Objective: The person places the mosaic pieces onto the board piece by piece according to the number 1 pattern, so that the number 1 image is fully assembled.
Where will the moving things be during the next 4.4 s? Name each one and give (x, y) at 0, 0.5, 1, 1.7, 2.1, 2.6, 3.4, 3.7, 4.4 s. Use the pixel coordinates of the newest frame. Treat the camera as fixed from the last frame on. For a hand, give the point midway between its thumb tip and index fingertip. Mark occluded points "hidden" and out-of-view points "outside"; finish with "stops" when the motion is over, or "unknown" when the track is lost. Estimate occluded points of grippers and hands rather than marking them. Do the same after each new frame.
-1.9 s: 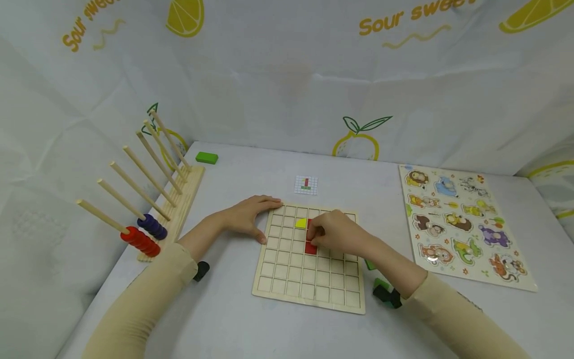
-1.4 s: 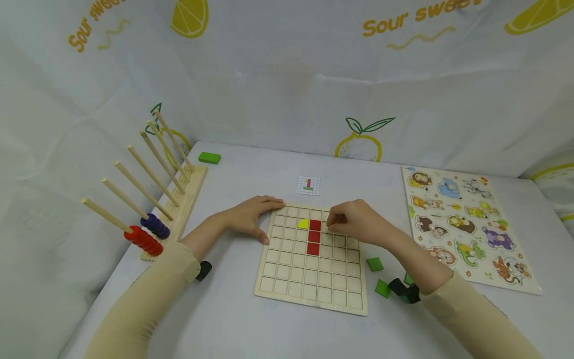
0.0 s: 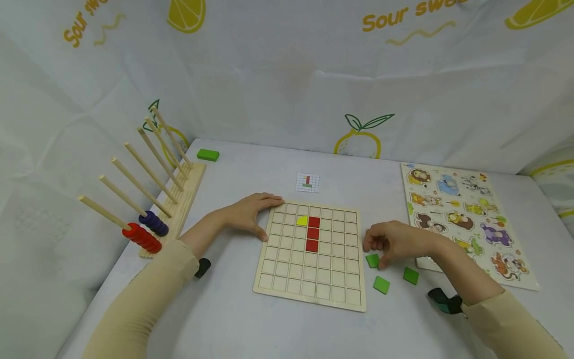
green square mosaic tile: (373, 261) (373, 261) (373, 258) (370, 250) (365, 244) (355, 236) (332, 229) (322, 228) (300, 235)
right hand: (381, 262) (380, 262) (382, 260) (378, 252) (375, 245) (361, 237) (338, 229) (327, 227) (306, 234)

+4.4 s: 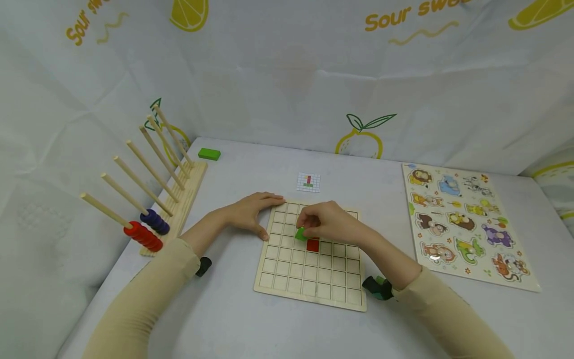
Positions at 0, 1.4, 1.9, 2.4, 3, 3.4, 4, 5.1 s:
green square mosaic tile: (301, 234) (298, 257) stops
right hand: (307, 234) (304, 253) (304, 255) (305, 251) (320, 239) (336, 241) (373, 261) (391, 285)

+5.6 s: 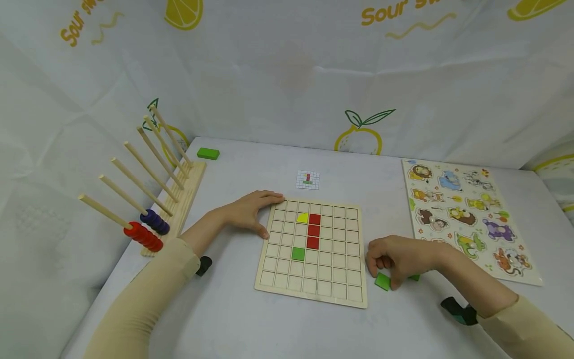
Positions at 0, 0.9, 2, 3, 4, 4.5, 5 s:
green square mosaic tile: (383, 282) (380, 272) (346, 254) (318, 245) (312, 254) stops
right hand: (391, 286) (388, 274) (351, 254) (325, 245) (319, 252) stops

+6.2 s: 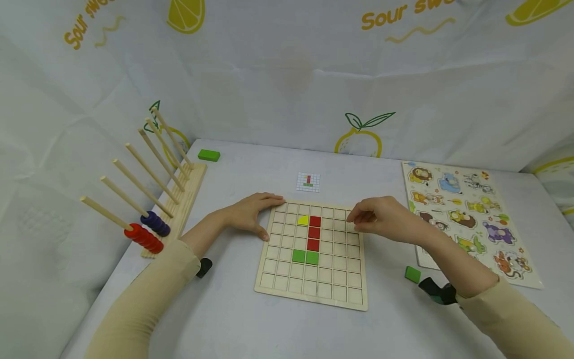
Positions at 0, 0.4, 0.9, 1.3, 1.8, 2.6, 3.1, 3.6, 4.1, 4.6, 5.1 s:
green square mosaic tile: (413, 274) (413, 274) (413, 274) (413, 274) (412, 274) (404, 267) (385, 259) (362, 248) (341, 248) (327, 254) (326, 261)
right hand: (360, 227) (383, 242) (408, 263) (418, 271) (422, 273) (411, 270) (393, 264) (366, 251) (345, 250) (332, 255) (333, 262)

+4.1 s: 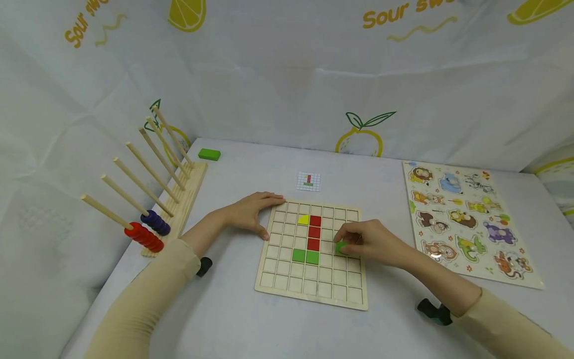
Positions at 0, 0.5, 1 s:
green square mosaic tile: (341, 247) (327, 253) (326, 260)
right hand: (345, 250) (332, 254) (333, 261)

